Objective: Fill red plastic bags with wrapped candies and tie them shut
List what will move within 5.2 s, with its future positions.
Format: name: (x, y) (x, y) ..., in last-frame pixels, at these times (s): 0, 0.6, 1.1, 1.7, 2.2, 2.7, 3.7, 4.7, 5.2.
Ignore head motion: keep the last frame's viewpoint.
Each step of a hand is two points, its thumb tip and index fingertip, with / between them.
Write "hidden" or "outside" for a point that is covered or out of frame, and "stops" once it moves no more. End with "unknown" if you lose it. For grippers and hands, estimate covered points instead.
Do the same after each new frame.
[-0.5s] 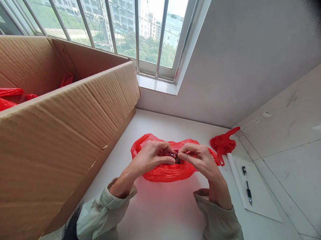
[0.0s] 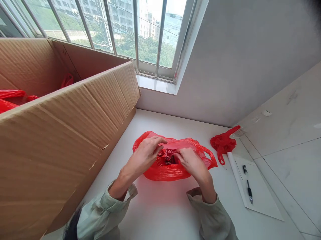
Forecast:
red plastic bag with candies: (168, 165) (168, 165) (168, 165) (168, 165) (168, 165) (168, 165) (168, 169) (190, 183) (185, 177)
red wrapped candy with white lettering: (172, 152) (170, 150) (171, 152) (177, 159) (175, 150) (167, 153) (169, 155) hidden hidden
left hand: (162, 144)/(169, 145) (165, 149)/(168, 152) (171, 153)/(171, 155) (172, 162)/(168, 164) (159, 142)/(162, 143) (144, 152)/(138, 137) (124, 161)/(130, 167) outside/(154, 141) (151, 129)/(153, 143)
right hand: (179, 154)/(180, 163) (177, 153)/(171, 150) (174, 156)/(172, 154) (171, 165)/(174, 165) (175, 151)/(174, 154) (177, 152)/(173, 154) (209, 153)/(207, 142) (236, 151)/(242, 139) (265, 152)/(281, 148)

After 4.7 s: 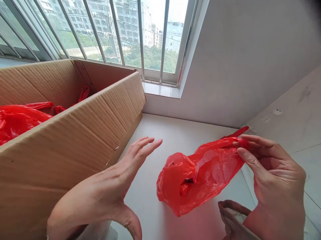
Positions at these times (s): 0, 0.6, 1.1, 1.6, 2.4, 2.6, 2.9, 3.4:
red plastic bag with candies: (193, 179) (184, 168) (181, 179) (188, 185) (180, 182) (185, 179) (181, 179) (178, 179)
left hand: (150, 237)/(159, 140) (157, 130)/(159, 142) (198, 189)/(191, 157) unknown
right hand: (239, 149)/(244, 138) (268, 149)/(284, 145) (215, 194)/(208, 196) (199, 175)/(197, 160) (192, 180)/(187, 152) (192, 157)/(180, 145) (194, 159)/(183, 157) (211, 161)/(209, 166)

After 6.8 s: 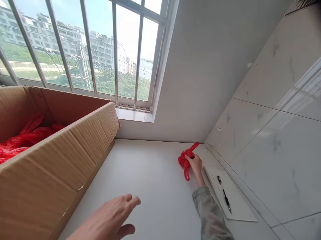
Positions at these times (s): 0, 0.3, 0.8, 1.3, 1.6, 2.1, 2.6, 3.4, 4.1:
red plastic bag with candies: (186, 160) (155, 172) (145, 182) (144, 188) (145, 191) (145, 182) (144, 189) (157, 181) (147, 184)
left hand: (130, 220)/(139, 202) (138, 185)/(143, 179) (138, 183)/(144, 177) (132, 183)/(145, 173) (139, 184)/(144, 184) (123, 177)/(123, 179) (133, 179)/(138, 178) (153, 188)/(151, 180) (122, 185)/(126, 194)
right hand: (186, 155)/(189, 156) (163, 163)/(163, 170) (152, 181)/(151, 179) (154, 182)/(152, 177) (150, 181)/(149, 181) (169, 175)/(169, 179) (153, 173)/(149, 172) (186, 170)/(177, 166) (159, 172)/(160, 182)

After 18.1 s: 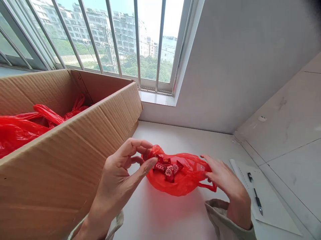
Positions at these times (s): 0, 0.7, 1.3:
red plastic bag with candies: (176, 175) (182, 178) (187, 182)
left hand: (156, 158)/(152, 151) (157, 163)/(152, 143) (163, 171)/(167, 160)
right hand: (206, 167)/(198, 154) (224, 156)/(240, 132) (253, 181)/(260, 150)

